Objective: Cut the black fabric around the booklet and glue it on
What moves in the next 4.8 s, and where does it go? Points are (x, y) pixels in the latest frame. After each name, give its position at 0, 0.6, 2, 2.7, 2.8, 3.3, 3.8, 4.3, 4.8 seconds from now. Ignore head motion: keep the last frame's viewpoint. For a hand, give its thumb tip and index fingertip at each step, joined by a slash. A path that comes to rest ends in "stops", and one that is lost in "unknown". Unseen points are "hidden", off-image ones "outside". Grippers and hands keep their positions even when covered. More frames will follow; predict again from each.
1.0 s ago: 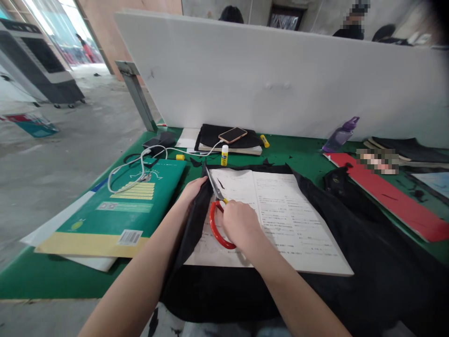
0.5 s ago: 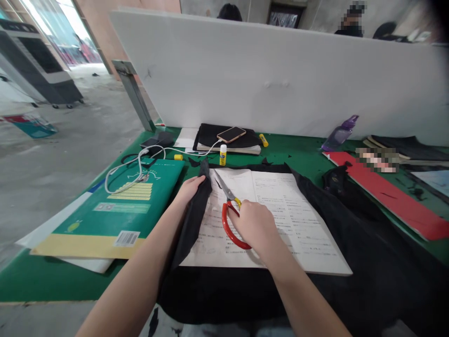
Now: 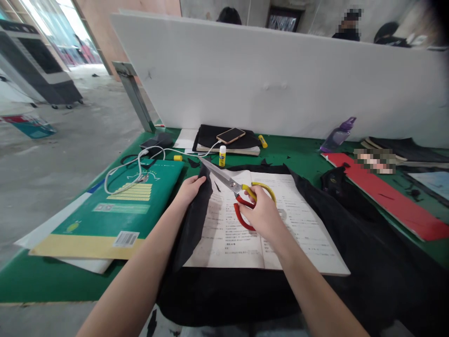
red and yellow handled scissors: (239, 191) (235, 191) (226, 202) (220, 199) (219, 197) (254, 179) (276, 178) (295, 177) (293, 185)
left hand: (207, 177)/(206, 180) (208, 178)/(205, 184) (206, 178)/(202, 186) (207, 178)/(201, 186) (207, 177)/(202, 186) (204, 184)/(202, 176) (209, 184)/(209, 179) (211, 183)/(202, 167) (200, 174)/(194, 164)
right hand: (240, 202)/(246, 196) (229, 197)/(238, 200) (228, 193)/(225, 214) (216, 195)/(223, 208) (217, 196)/(225, 208) (251, 188)/(262, 184) (276, 185)/(281, 173) (292, 182)/(299, 174) (269, 160)/(267, 160)

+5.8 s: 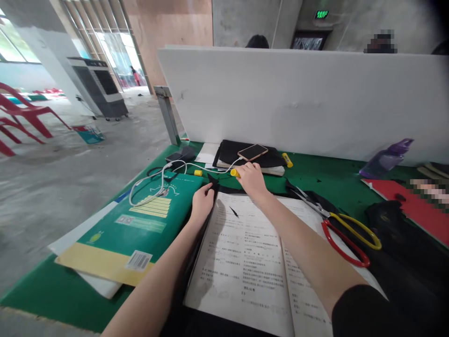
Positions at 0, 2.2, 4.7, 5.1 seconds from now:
yellow and white glue stick: (236, 173) (232, 182) (225, 179) (238, 180)
right hand: (237, 175)/(234, 173) (229, 181)/(230, 183) (225, 180)/(225, 177) (237, 175)/(240, 181)

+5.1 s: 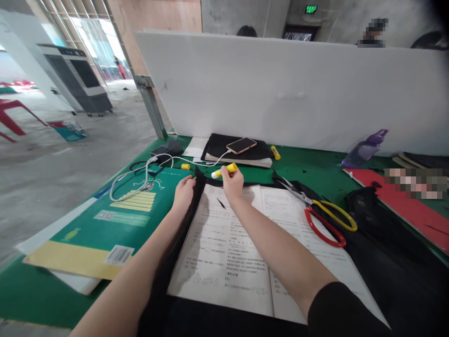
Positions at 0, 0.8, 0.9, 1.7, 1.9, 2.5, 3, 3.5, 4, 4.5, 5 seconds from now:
yellow and white glue stick: (224, 171) (219, 173) (218, 174) (216, 171) (223, 169) (231, 167) (231, 167) (233, 164) (222, 164) (212, 170) (212, 170)
large black fabric sheet: (181, 234) (182, 235) (182, 235) (181, 234) (181, 234) (196, 250) (198, 250) (197, 251) (196, 251) (196, 246) (192, 240)
left hand: (194, 181)/(193, 175) (195, 182)/(193, 175) (196, 182)/(194, 175) (196, 181)/(196, 175) (197, 181)/(198, 176) (224, 196)/(213, 180) (231, 200)/(219, 185) unknown
right hand: (223, 166)/(226, 173) (216, 170)/(220, 176) (214, 171)/(218, 176) (215, 170)/(216, 169) (225, 162)/(224, 172) (237, 159)/(234, 171) (237, 160)/(233, 171) (230, 162)/(230, 161) (221, 171)/(218, 169) (213, 179)/(217, 173) (212, 178)/(216, 173)

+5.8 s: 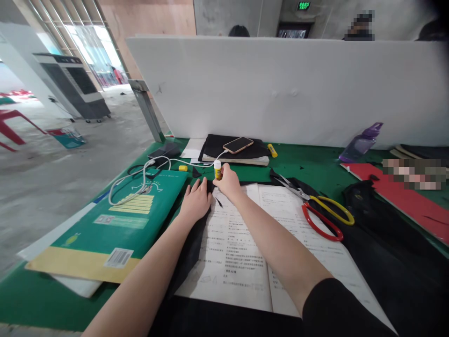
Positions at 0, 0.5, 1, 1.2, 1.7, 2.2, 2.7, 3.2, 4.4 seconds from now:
yellow and white glue stick: (217, 170) (222, 164) (213, 173) (216, 172) (212, 173) (213, 178) (210, 178) (215, 172) (230, 171)
right hand: (216, 180)/(221, 173) (216, 171)/(226, 168) (212, 182)/(216, 176) (214, 183)/(220, 175) (208, 182)/(216, 177) (211, 191)/(215, 182) (211, 187)/(217, 181) (213, 182)/(222, 177) (244, 173)/(246, 174)

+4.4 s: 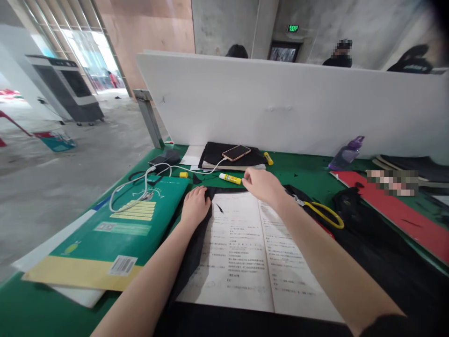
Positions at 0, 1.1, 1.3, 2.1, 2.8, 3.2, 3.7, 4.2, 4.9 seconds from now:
red and yellow handled scissors: (309, 207) (304, 206) (304, 206) (268, 195) (261, 177) (242, 168) (234, 165) stops
large black fabric sheet: (194, 247) (191, 247) (191, 247) (192, 240) (193, 232) (193, 230) (195, 226) stops
left hand: (207, 198)/(207, 189) (208, 194)/(206, 188) (208, 193)/(207, 186) (212, 189)/(210, 191) stops
right hand: (245, 180)/(247, 181) (304, 212)/(314, 214) (306, 216)/(314, 214) (263, 201)/(268, 199) (266, 183)/(265, 170) (253, 168)/(244, 159) (244, 164)/(235, 155) stops

